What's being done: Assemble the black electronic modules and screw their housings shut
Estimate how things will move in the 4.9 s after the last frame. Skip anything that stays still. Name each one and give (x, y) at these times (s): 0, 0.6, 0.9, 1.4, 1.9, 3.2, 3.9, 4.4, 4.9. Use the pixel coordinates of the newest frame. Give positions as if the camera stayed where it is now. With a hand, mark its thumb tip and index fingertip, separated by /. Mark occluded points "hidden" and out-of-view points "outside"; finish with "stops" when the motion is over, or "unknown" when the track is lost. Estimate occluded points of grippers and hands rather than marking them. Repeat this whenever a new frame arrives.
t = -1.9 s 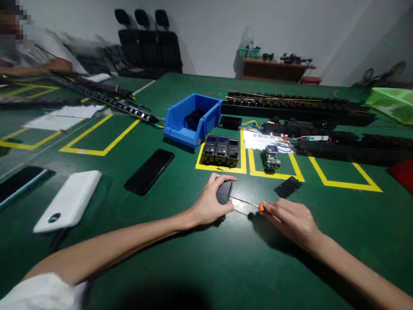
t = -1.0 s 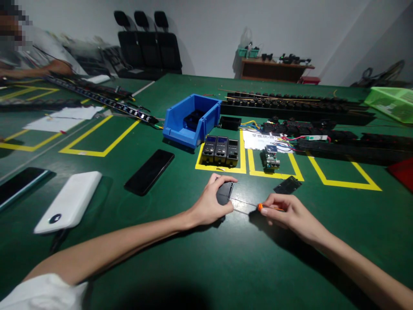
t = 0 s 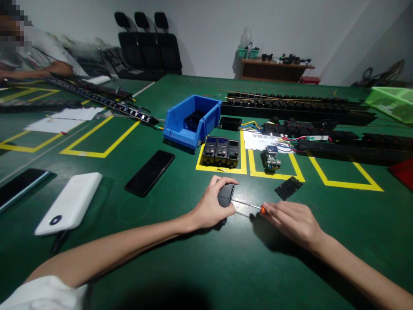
black electronic module: (225, 196) (225, 196) (225, 195) (220, 188) stops
orange and black screwdriver: (263, 209) (262, 210) (260, 207) (256, 193) stops
left hand: (231, 205)/(240, 185) (231, 205)/(239, 184) (230, 204)/(239, 183) (225, 194)/(230, 175) stops
right hand: (269, 215)/(261, 211) (260, 212)/(264, 219) (258, 211)/(263, 216) (264, 197)/(257, 196) (257, 200)/(257, 199) (260, 198)/(259, 198) (254, 198)/(260, 200) (260, 200)/(258, 199) (256, 200)/(259, 200)

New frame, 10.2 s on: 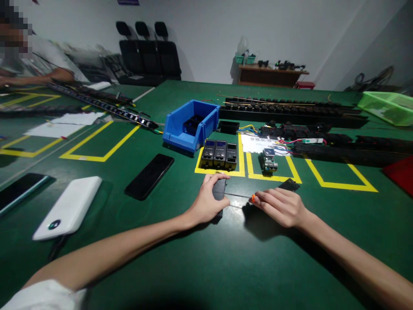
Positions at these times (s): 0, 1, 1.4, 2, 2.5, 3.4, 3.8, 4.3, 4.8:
right hand: (258, 202)/(260, 205) (256, 200)/(255, 199) (258, 201)/(255, 199) (251, 202)/(258, 202) (256, 202)/(253, 200) (251, 203)/(256, 206) (251, 208)/(254, 202) (259, 204)/(254, 200) (252, 203)/(255, 204)

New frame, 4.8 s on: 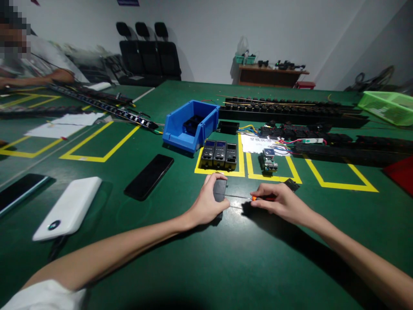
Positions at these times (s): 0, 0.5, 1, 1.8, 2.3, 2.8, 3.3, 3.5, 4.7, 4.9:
black electronic module: (219, 192) (219, 192) (219, 192) (218, 191) (223, 202) (230, 210) (233, 205) (235, 207) (236, 208) (241, 202)
orange and black screwdriver: (254, 199) (254, 200) (254, 199) (258, 193) (252, 193) (266, 209) stops
left hand: (224, 200)/(228, 180) (225, 200)/(228, 180) (224, 200)/(228, 180) (223, 196)/(224, 178) (230, 207)/(234, 185) (234, 230)/(235, 193) (236, 223)/(239, 186) (236, 228)/(240, 189) (239, 226)/(242, 197) (243, 224)/(240, 186)
right hand: (252, 204)/(255, 204) (256, 204)/(251, 198) (256, 204)/(253, 202) (256, 196)/(257, 194) (249, 197)/(247, 192) (234, 223)/(234, 193) (241, 219)/(241, 193) (241, 222)/(242, 194) (242, 221)/(243, 196) (250, 213)/(251, 192)

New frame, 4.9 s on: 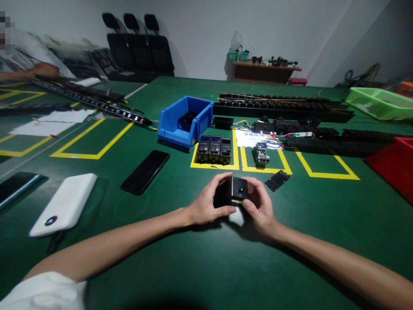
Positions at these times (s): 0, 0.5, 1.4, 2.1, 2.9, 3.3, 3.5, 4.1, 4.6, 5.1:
black electronic module: (235, 191) (229, 187) (227, 188) (238, 190) (234, 192) (236, 193) (235, 193) (226, 188) (219, 193) (218, 193)
left hand: (236, 211)/(233, 177) (232, 198)/(220, 172) (230, 192)/(222, 176) (237, 207)/(237, 179) (230, 203)/(225, 185) (231, 200)/(227, 182) (230, 199)/(228, 182) (227, 193)/(222, 178) stops
right hand: (243, 200)/(243, 182) (242, 192)/(242, 177) (231, 198)/(233, 184) (235, 201)/(239, 184) (237, 201)/(244, 177) (240, 204)/(249, 186) (239, 203)/(249, 186) (240, 198)/(233, 191) (228, 205)/(226, 200) (225, 207)/(223, 203)

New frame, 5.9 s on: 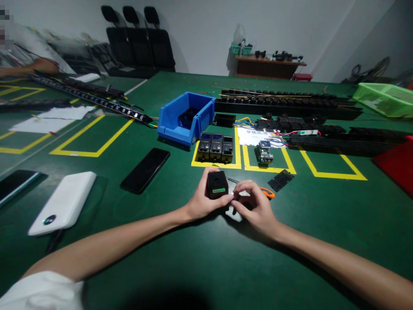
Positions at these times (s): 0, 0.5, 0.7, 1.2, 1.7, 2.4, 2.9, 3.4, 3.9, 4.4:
left hand: (232, 198)/(222, 177) (231, 203)/(220, 179) (230, 202)/(218, 177) (230, 205)/(219, 177) (232, 209)/(222, 176) (231, 207)/(222, 174) (233, 205)/(222, 172) (232, 207)/(218, 177) (227, 196)/(212, 175) (218, 182)/(216, 173)
right hand: (233, 203)/(236, 194) (234, 205)/(235, 203) (233, 206)/(234, 203) (231, 207)/(234, 204) (234, 212)/(236, 210) (235, 210)/(236, 209) (234, 209)/(235, 209) (234, 218)/(237, 220) (233, 219)/(234, 219) (232, 208)/(231, 209)

